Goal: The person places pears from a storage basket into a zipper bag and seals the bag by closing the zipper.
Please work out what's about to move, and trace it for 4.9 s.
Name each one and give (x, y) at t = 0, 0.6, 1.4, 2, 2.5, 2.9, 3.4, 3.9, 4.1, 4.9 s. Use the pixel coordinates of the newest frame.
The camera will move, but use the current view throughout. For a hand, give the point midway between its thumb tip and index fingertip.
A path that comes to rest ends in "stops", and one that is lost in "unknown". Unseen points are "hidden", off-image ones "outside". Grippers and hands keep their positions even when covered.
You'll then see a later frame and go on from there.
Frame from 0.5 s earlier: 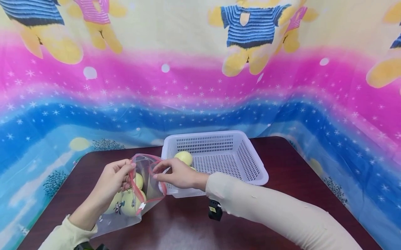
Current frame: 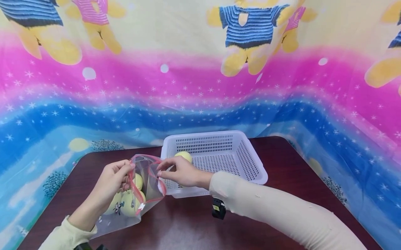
right hand: (159, 174) (163, 170) (169, 165) (174, 165) (178, 168) (181, 168) (184, 169) (188, 172) (188, 174) (191, 178)

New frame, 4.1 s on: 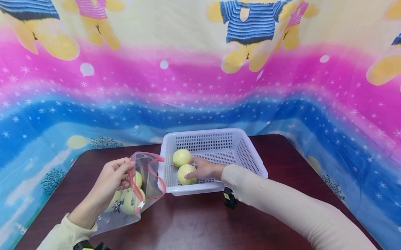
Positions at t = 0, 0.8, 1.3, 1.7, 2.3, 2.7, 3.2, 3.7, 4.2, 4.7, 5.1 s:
yellow pear: (187, 175) (187, 175) (187, 174) (188, 174) (188, 172) (186, 170) (187, 167) (189, 167) (187, 165) (186, 163) (183, 165)
right hand: (188, 172) (191, 176) (190, 176) (190, 175) (190, 170) (188, 168) (190, 166) (191, 165) (190, 164) (189, 162) (185, 164)

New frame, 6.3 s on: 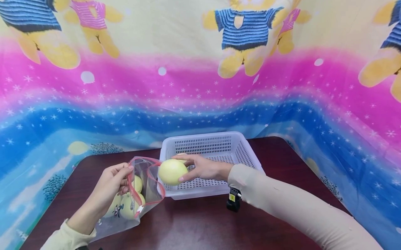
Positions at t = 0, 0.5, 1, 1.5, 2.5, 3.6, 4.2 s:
yellow pear: (173, 172) (169, 173) (165, 174) (162, 177) (154, 180) (148, 186) (146, 186)
right hand: (175, 172) (172, 172) (168, 173) (164, 175) (157, 178) (151, 184) (147, 186)

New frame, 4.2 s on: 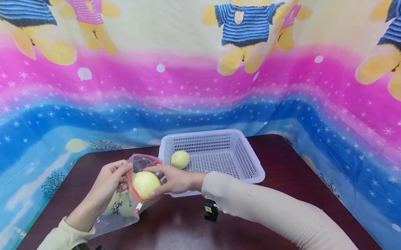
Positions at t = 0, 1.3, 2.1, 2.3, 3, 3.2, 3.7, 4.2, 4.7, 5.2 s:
yellow pear: (145, 185) (138, 187) (133, 187) (133, 186) (131, 180) (133, 180) (137, 182) (142, 184) stops
right hand: (147, 184) (138, 187) (132, 188) (131, 187) (130, 180) (129, 181) (131, 184) (137, 183) (144, 180) (149, 178)

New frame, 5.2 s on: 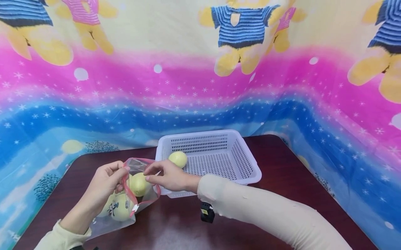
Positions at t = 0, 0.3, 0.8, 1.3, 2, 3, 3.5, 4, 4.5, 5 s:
right hand: (146, 178) (149, 177) (156, 173) (163, 170) (172, 164) (176, 155) (178, 150) (179, 148) (181, 149) (180, 146)

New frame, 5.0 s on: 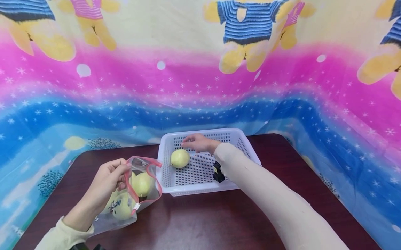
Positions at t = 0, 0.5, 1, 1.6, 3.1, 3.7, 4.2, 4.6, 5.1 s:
yellow pear: (180, 158) (180, 158) (180, 158) (180, 158) (185, 169) (192, 166) (194, 165) stops
right hand: (183, 144) (184, 145) (185, 144) (186, 153) (188, 167) (195, 164) stops

